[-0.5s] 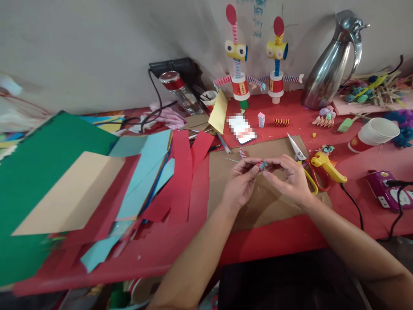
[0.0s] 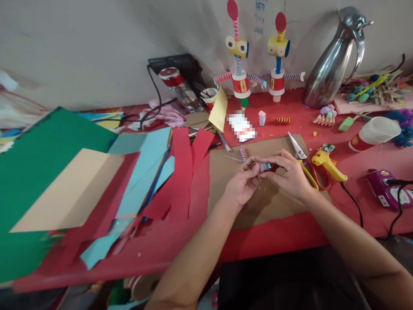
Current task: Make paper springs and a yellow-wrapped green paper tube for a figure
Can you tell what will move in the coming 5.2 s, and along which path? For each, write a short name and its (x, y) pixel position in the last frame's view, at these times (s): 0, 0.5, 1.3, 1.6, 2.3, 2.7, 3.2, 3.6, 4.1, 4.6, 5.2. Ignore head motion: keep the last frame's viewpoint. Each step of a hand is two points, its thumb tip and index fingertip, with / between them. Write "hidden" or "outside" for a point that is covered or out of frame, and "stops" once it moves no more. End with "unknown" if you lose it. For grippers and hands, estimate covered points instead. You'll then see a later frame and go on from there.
red and blue paper spring: (265, 167) (266, 169) (261, 160) (263, 163) (258, 159) (257, 157) (256, 156) stops
scissors with yellow and red handles: (305, 160) (305, 160) (305, 160) (305, 160) (305, 160) (304, 163) (308, 164) (293, 188) (290, 190) (289, 190) (297, 170)
left hand: (263, 165)/(258, 160) (264, 166)/(258, 163) (259, 159)/(256, 157) (263, 164)/(259, 159) (254, 157)/(252, 155) (253, 156)/(252, 155) (251, 156)/(250, 155) (250, 155)/(248, 154) (251, 155)/(247, 154) (251, 155)/(247, 154) (248, 155)/(250, 151)
right hand: (262, 171)/(258, 162) (266, 170)/(254, 165) (271, 163)/(265, 159) (268, 164)/(265, 162) (298, 167)/(292, 167) (312, 181)/(308, 178) (304, 190)/(310, 163) (289, 216)/(292, 180) (285, 213)/(288, 184) (290, 202)/(286, 181) (299, 178)/(299, 169)

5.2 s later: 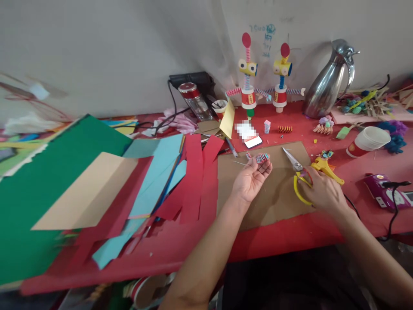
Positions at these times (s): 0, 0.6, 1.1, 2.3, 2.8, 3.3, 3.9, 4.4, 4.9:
red and blue paper spring: (262, 158) (268, 159) (269, 158) (278, 154) (275, 156) (273, 157) (275, 158) (274, 159) (273, 161)
red and blue paper spring: (248, 157) (248, 157) (248, 157) (251, 160) (267, 155) (268, 154) (271, 155) stops
left hand: (256, 159)/(259, 155) (261, 155)/(262, 156) (266, 160)/(264, 158) (255, 163)/(252, 155) (267, 163)/(259, 159) (267, 161)/(259, 161) (270, 164)/(260, 161) (269, 165)/(261, 161) (266, 163)/(260, 159)
right hand: (302, 180)/(303, 172) (268, 164)/(267, 161) (273, 165)/(274, 150) (273, 159)/(274, 157) (272, 162)/(269, 159) (271, 162)/(267, 159) (275, 156)/(275, 153) (280, 152)/(277, 150) (280, 155)/(275, 150)

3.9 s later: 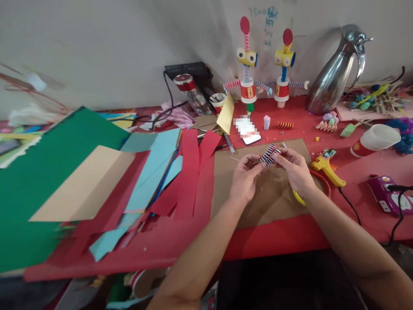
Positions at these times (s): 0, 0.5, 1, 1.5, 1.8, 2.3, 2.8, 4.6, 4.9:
red and blue paper spring: (272, 157) (271, 157) (270, 160) (266, 169) (266, 166) (266, 164) stops
left hand: (267, 163)/(257, 159) (266, 164)/(257, 159) (262, 162)/(257, 157) (253, 162)/(250, 150) (259, 175)/(258, 158) (260, 167)/(262, 153) (249, 166)/(250, 156) unknown
right hand: (272, 155)/(272, 151) (277, 151)/(275, 148) (277, 153)/(273, 148) (277, 163)/(273, 152) (274, 170)/(270, 154) (273, 166)/(266, 153) (277, 166)/(274, 163) (225, 223)/(216, 208) (225, 223)/(220, 212)

